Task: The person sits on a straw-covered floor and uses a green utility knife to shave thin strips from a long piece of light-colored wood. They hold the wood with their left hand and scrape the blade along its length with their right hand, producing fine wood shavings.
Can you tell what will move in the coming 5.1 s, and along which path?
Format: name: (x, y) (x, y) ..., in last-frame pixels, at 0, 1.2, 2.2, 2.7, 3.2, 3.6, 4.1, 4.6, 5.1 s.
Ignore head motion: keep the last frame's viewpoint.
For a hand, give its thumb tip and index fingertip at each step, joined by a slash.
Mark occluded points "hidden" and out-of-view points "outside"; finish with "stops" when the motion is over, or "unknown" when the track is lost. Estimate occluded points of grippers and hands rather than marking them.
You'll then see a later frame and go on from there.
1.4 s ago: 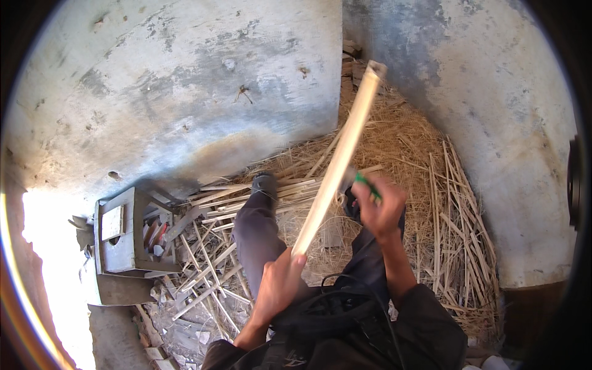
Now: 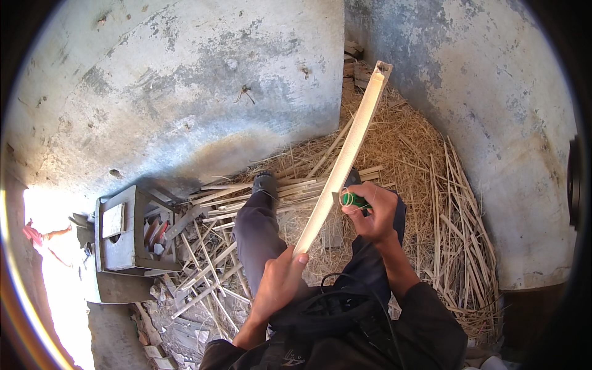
long light-colored wood strip: (345, 162) (345, 167) (342, 185) (337, 160) (340, 156) (338, 160) (335, 168) (324, 170) (329, 165)
green utility knife: (352, 199) (359, 190) (390, 135) (351, 199) (341, 212) (342, 209) (360, 185) (365, 187) (344, 206)
left hand: (303, 254)/(300, 263) (304, 260)/(300, 264) (299, 269)/(296, 271) (297, 251)/(289, 260) (301, 248)/(290, 257) (299, 246)/(290, 261) (299, 256)/(290, 263) (289, 257)/(285, 267) (295, 256)/(295, 263)
right hand: (339, 206)/(347, 194) (346, 193)/(355, 182) (387, 141)/(381, 141) (341, 205)/(344, 195) (329, 221)/(337, 204) (330, 217)/(340, 200) (353, 186)/(361, 175) (356, 189)/(361, 181) (332, 213)/(338, 197)

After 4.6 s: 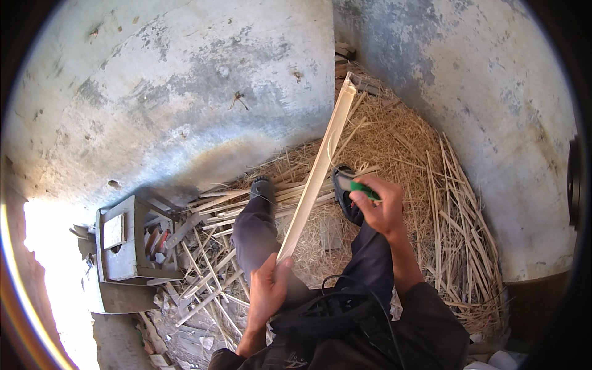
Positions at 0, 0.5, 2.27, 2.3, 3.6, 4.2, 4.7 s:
long light-colored wood strip: (318, 173) (323, 167) (318, 189) (318, 189) (302, 196) (264, 184) (300, 175)
green utility knife: (360, 188) (339, 207) (357, 173) (357, 173) (365, 168) (346, 180) (340, 187)
left hand: (288, 260)/(284, 270) (293, 260)/(293, 266) (289, 270)/(286, 272) (289, 270)/(286, 273) (283, 249)/(275, 262) (259, 244)/(260, 255) (283, 247)/(284, 254)
right hand: (351, 190)/(355, 182) (328, 215)/(333, 199) (345, 173)/(354, 167) (347, 171)/(356, 165) (343, 172)/(346, 146) (333, 195)/(328, 177) (324, 196)/(317, 181)

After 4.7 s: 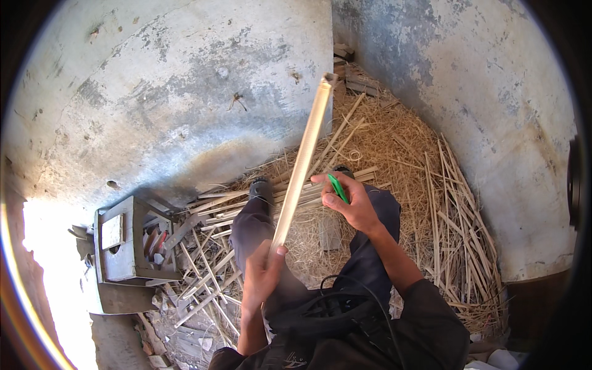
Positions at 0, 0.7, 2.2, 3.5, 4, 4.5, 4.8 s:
long light-colored wood strip: (298, 176) (305, 172) (323, 168) (317, 169) (336, 214) (320, 171) (328, 174)
green utility knife: (338, 188) (366, 175) (326, 219) (324, 212) (387, 160) (338, 212) (337, 207)
left hand: (282, 247)/(283, 254) (284, 248)/(284, 253) (292, 250)/(298, 258) (292, 249)/(287, 260) (300, 272)/(294, 277) (292, 258)/(286, 266) (297, 260)/(289, 268)
right hand: (323, 196)/(315, 181) (342, 177)/(339, 164) (316, 228)/(318, 206) (316, 220)/(321, 200) (374, 157)/(378, 153) (327, 220)/(330, 203) (327, 216)/(330, 198)

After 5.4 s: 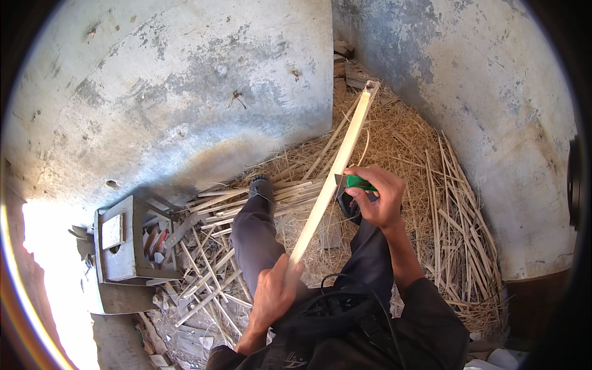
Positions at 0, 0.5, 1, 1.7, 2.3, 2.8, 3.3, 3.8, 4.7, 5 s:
long light-colored wood strip: (331, 183) (340, 193) (338, 195) (301, 179) (317, 166) (320, 166) (318, 165) (316, 166) stops
green utility knife: (356, 182) (386, 152) (390, 143) (373, 161) (330, 213) (323, 219) (323, 215) stops
left hand: (299, 263)/(290, 272) (304, 270)/(293, 277) (303, 273)/(295, 278) (285, 253)/(272, 262) (294, 252)/(282, 262) (297, 253)/(290, 260) (296, 250)/(290, 256) (292, 250)/(290, 256) (292, 250)/(288, 261) (292, 253)/(292, 261)
right hand: (346, 187)/(349, 171) (376, 153)/(380, 143) (382, 141)/(383, 133) (373, 166)/(363, 163) (318, 225)/(320, 207) (314, 232)/(316, 212) (313, 226)/(318, 208) (312, 225)/(317, 207) (314, 222)/(320, 205) (327, 204)/(332, 190)

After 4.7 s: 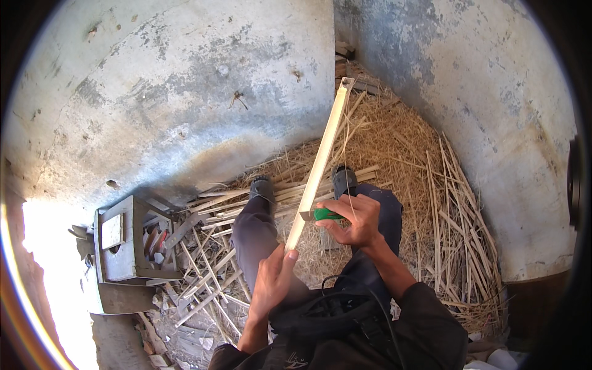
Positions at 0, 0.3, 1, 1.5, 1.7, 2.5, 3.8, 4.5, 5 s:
long light-colored wood strip: (317, 171) (317, 171) (305, 169) (328, 181) (329, 183) (334, 190) (315, 181) (323, 190) (329, 190)
green utility knife: (324, 214) (324, 214) (332, 213) (349, 191) (353, 187) (371, 166) (364, 177) (350, 202) (356, 195)
left hand: (293, 251)/(289, 263) (293, 254)/(293, 262) (286, 258)/(284, 271) (299, 263)/(292, 274) (300, 264)/(295, 274) (300, 271)/(299, 273) (293, 259)/(286, 268) (298, 254)/(292, 261) (298, 255)/(298, 260)
right hand: (315, 223)/(322, 206) (328, 205)/(333, 191) (322, 221)/(326, 206) (336, 201)/(341, 185) (341, 193)/(346, 178) (359, 169)/(364, 156) (354, 180)/(350, 173) (325, 207)/(321, 201) (330, 200)/(324, 199)

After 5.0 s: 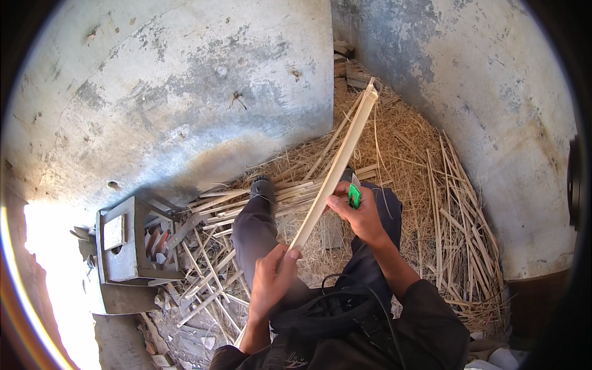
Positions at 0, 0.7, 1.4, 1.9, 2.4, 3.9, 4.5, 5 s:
long light-colored wood strip: (327, 189) (339, 191) (338, 155) (328, 147) (329, 150) (324, 152) (310, 148) (326, 147)
green utility knife: (354, 194) (394, 157) (345, 208) (325, 231) (324, 235) (320, 231) (338, 214) (321, 229)
left hand: (297, 254)/(297, 259) (289, 280)/(284, 261) (288, 249)/(296, 260) (287, 246)/(296, 258) (289, 244)/(300, 263) (286, 242)/(292, 267) (275, 240)/(280, 256) (288, 244)/(289, 255)
right hand: (329, 199)/(323, 198) (367, 150)/(365, 150) (342, 212)/(338, 201) (315, 241)/(317, 221) (314, 247)/(315, 225) (312, 239)/(319, 219) (329, 217)/(333, 204) (310, 238)/(314, 221)

